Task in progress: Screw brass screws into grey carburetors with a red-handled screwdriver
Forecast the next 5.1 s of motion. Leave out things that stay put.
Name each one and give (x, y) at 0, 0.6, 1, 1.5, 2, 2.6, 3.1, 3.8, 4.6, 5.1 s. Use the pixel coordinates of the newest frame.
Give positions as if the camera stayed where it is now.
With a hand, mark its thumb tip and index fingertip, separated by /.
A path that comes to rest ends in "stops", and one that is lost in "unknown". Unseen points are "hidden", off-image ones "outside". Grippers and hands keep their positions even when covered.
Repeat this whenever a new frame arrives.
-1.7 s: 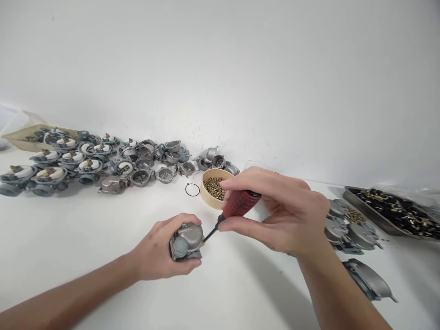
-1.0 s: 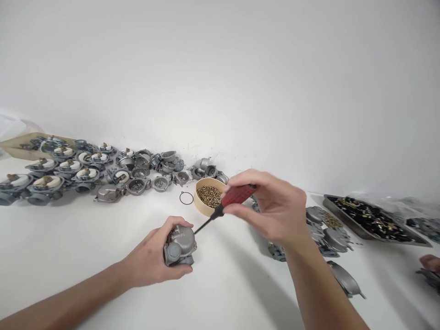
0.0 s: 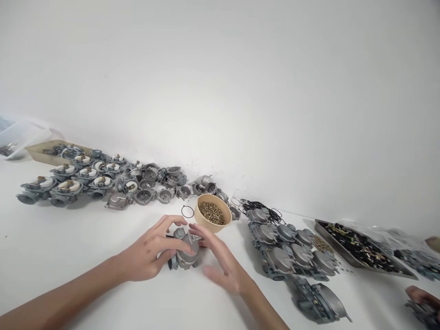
red-handled screwdriver: (198, 236) (181, 239) stops
grey carburetor: (184, 249) (220, 262) (244, 243) (243, 228) (249, 235) stops
grey carburetor with white float: (100, 186) (100, 186) (100, 186) (100, 186) (100, 186) (100, 186) (100, 186) (101, 187) (170, 237) (194, 254)
grey carburetor with white float: (67, 192) (67, 192) (67, 192) (67, 192) (67, 192) hidden hidden (80, 184) (88, 191) (154, 234)
left hand: (174, 245)/(193, 254) (170, 241)/(184, 239) (164, 233)/(173, 241) (162, 227)/(168, 228) (90, 175)/(85, 171) (113, 189)/(103, 175) (106, 190)/(97, 182) (91, 192)/(99, 179) (86, 198)/(97, 188) (155, 243)/(163, 232)
right hand: (199, 273)/(192, 228) (220, 270)/(218, 245) (241, 242)/(248, 230) (242, 229)/(250, 220) (184, 237)/(180, 222) (188, 234)/(177, 228) (195, 228)/(187, 221) (102, 198)/(97, 179) (170, 245)/(171, 226) (183, 266)/(194, 247)

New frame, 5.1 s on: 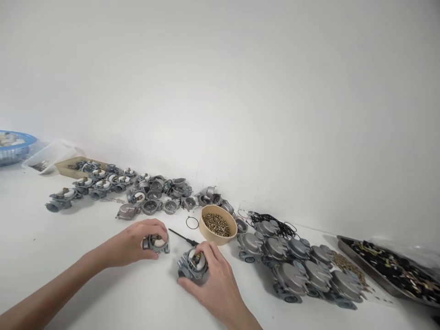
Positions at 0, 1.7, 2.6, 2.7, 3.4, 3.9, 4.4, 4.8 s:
grey carburetor with white float: (156, 243) (159, 254) (163, 251) (162, 251) (164, 251) (163, 250) (160, 254) (159, 256)
grey metal carburetor cover: (128, 212) (133, 222) (166, 244) (166, 244) (163, 245) (163, 244) (162, 249) (162, 250)
grey metal carburetor cover: (170, 206) (170, 206) (170, 206) (170, 206) (170, 205) (178, 204) (214, 231) (206, 240)
left hand: (156, 252)/(165, 242) (129, 234)/(141, 210) (166, 260)/(175, 231) (165, 261)/(174, 231) (163, 276)/(174, 235) (162, 271)/(174, 235) (161, 269)/(171, 240) (159, 267)/(170, 239)
right hand: (184, 279)/(195, 258) (186, 277)/(197, 248) (185, 279)/(193, 240) (185, 280)/(194, 239) (169, 210)/(169, 200) (175, 211)/(175, 199) (210, 235)/(211, 223) (204, 251)/(207, 230)

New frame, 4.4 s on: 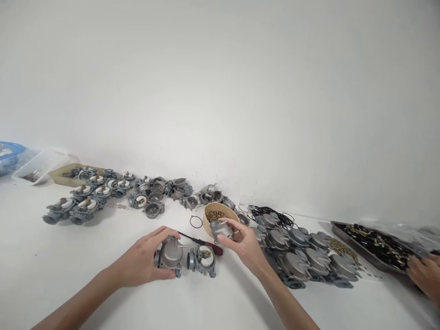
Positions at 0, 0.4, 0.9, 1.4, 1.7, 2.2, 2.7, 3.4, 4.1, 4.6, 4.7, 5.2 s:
grey metal carburetor cover: (221, 229) (219, 238) (209, 252) (177, 215) stops
small brass screw: hidden hidden hidden hidden hidden (201, 215) (171, 237) (159, 249) stops
small brass screw: hidden hidden hidden hidden hidden hidden (174, 236) (182, 248) (184, 249) (183, 253) (183, 252) hidden
left hand: (172, 272)/(179, 241) (169, 270)/(178, 240) (170, 270)/(179, 240) (162, 270)/(182, 236) (165, 273)/(181, 236) (174, 251)/(181, 230) (167, 238)/(168, 239) (156, 244)/(158, 250) (159, 246)/(162, 250) (159, 245)/(161, 252) (158, 244)/(161, 251) (157, 248)/(163, 244)
right hand: (218, 234)/(216, 221) (213, 250)/(213, 228) (213, 241)/(210, 224) (211, 220)/(213, 215) (213, 220)/(214, 215) (199, 216)/(198, 217) (172, 240)/(172, 235) (190, 247)/(187, 255) (192, 248)/(189, 254) (190, 252)/(186, 261) (190, 249)/(187, 258) (223, 250)/(216, 247)

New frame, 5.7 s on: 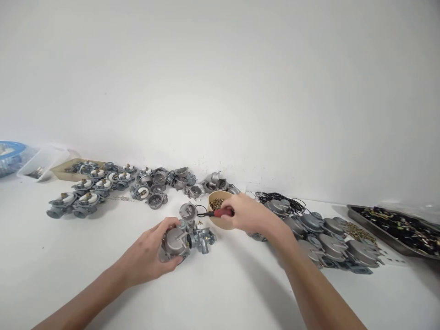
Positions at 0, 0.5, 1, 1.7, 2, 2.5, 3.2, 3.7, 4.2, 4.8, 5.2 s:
red-handled screwdriver: (217, 213) (217, 220) (211, 227) (195, 234) (195, 233) (206, 231) (198, 230) (204, 231) (197, 232) (209, 215) (201, 228)
grey carburetor with white float: (176, 244) (179, 251) (178, 252) (178, 255) (177, 258) stops
grey metal carburetor cover: (176, 240) (178, 247) (179, 249) (178, 251) (178, 254) stops
left hand: (175, 257)/(180, 227) (180, 263)/(184, 234) (182, 267)/(185, 237) (183, 267)/(187, 233) (181, 269)/(190, 247) (182, 268)/(193, 244) (182, 268)/(191, 245) (182, 268)/(192, 244) (182, 268)/(192, 244) (184, 290)/(189, 234) (178, 281)/(186, 242)
right hand: (224, 216)/(228, 223) (230, 209)/(222, 213) (222, 219)/(213, 224) (195, 240)/(177, 214) (194, 234)/(178, 218) (194, 238)/(189, 215) (195, 234)/(182, 213) (194, 238)/(187, 216) (197, 234)/(183, 215) (206, 221)/(203, 194) (195, 232)/(194, 203)

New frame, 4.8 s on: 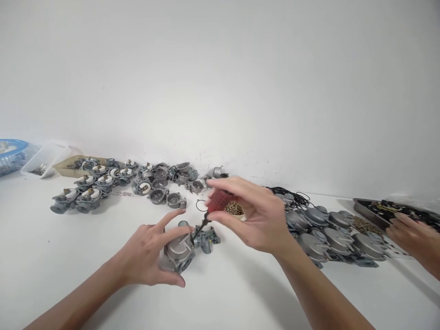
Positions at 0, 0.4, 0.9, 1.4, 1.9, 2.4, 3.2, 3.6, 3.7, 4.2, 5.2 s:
red-handled screwdriver: (212, 209) (203, 221) (192, 222) (190, 228) (188, 230) (187, 234) (186, 229) (190, 233) (193, 237) (190, 233) (221, 216)
grey metal carburetor cover: (179, 246) (178, 249) (182, 249) (184, 251) stops
left hand: (187, 282)/(192, 228) (181, 274)/(189, 236) (185, 272)/(190, 236) (186, 280)/(193, 237) (185, 264)/(192, 239) (186, 263)/(194, 237) (186, 264)/(194, 235) (188, 265)/(194, 235) (188, 264)/(194, 235) (189, 267)/(193, 236) (185, 270)/(196, 235)
right hand: (209, 215)/(205, 187) (198, 226)/(196, 196) (188, 226)/(180, 196) (195, 229)/(177, 199) (183, 236)/(172, 212) (185, 240)/(173, 216) (187, 233)/(172, 211) (191, 239)/(172, 213) (186, 246)/(176, 217) (191, 237)/(171, 214) (223, 219)/(229, 206)

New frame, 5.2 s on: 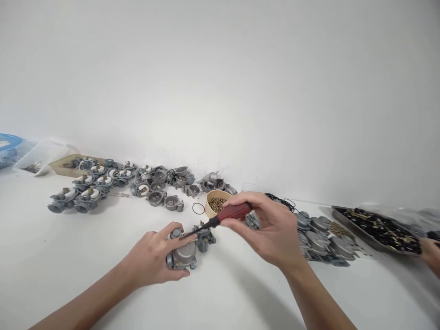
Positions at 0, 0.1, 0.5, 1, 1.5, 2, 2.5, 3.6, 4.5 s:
red-handled screwdriver: (221, 217) (235, 213) (248, 255) (238, 253) stops
grey carburetor with white float: (204, 237) (204, 237) (204, 237) (204, 237) (204, 237) (200, 242) (193, 242) (187, 238) (190, 238)
grey carburetor with white float: (182, 252) (182, 253) (195, 277) (211, 286) (331, 316) (374, 289) (370, 285) stops
grey metal carburetor cover: (184, 249) (184, 250) (197, 273) (214, 283) (333, 312) (377, 285) (373, 281) stops
grey metal carburetor cover: (173, 203) (173, 203) (173, 203) (173, 203) (173, 203) (173, 203) (173, 203) (206, 186) (194, 232)
left hand: (182, 268)/(194, 235) (180, 271)/(194, 238) (188, 312)/(203, 258) (194, 317)/(212, 258) (187, 248)/(192, 232) (198, 248)/(200, 222) (185, 249)/(199, 234) (189, 253)/(192, 228) (190, 251)/(186, 234)
right hand: (222, 219)/(228, 208) (237, 219)/(245, 213) (249, 258)/(254, 265) (211, 313)/(214, 264) (324, 326)/(339, 301) (355, 281)/(385, 280) (330, 268)/(354, 260) (211, 188)/(214, 180) (183, 222)/(182, 219)

